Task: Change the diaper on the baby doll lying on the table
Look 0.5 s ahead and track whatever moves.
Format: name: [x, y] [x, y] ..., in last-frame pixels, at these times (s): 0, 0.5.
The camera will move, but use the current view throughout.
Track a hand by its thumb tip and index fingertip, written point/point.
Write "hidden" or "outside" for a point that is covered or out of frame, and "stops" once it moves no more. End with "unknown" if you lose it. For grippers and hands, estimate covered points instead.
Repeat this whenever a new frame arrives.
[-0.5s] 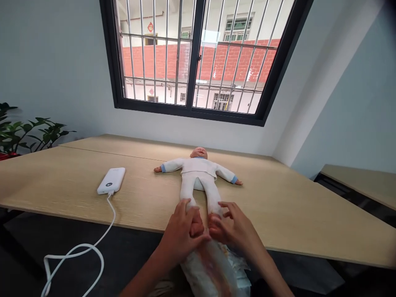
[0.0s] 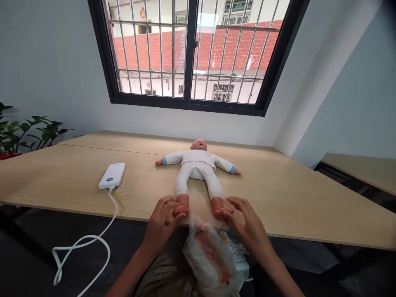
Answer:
left hand: [181, 215]/[181, 209] [204, 284]/[201, 238]
right hand: [228, 211]/[227, 202] [216, 265]/[211, 267]

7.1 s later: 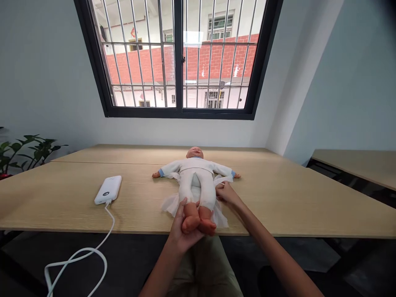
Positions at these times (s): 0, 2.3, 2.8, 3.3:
white printed diaper: [196, 200] [197, 178] stops
right hand: [213, 187]/[216, 182] [205, 168]/[211, 173] unknown

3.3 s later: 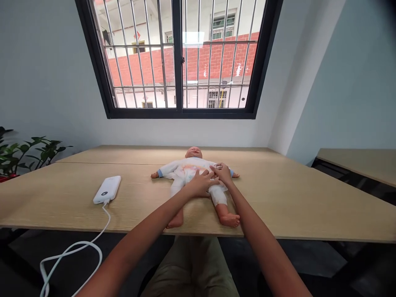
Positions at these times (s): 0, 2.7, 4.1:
left hand: [210, 196]/[220, 185] [206, 190]/[211, 182] [212, 176]/[211, 177]

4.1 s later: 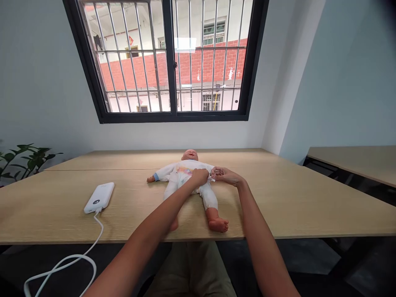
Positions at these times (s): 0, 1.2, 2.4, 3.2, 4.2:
left hand: [208, 178]/[206, 180] [205, 193]/[204, 185] [174, 180]/[174, 178] [168, 180]/[167, 174] [166, 166]/[167, 162]
right hand: [212, 178]/[213, 176] [197, 170]/[197, 167] [210, 166]/[208, 168] [206, 168]/[206, 170] [170, 167]/[169, 171]

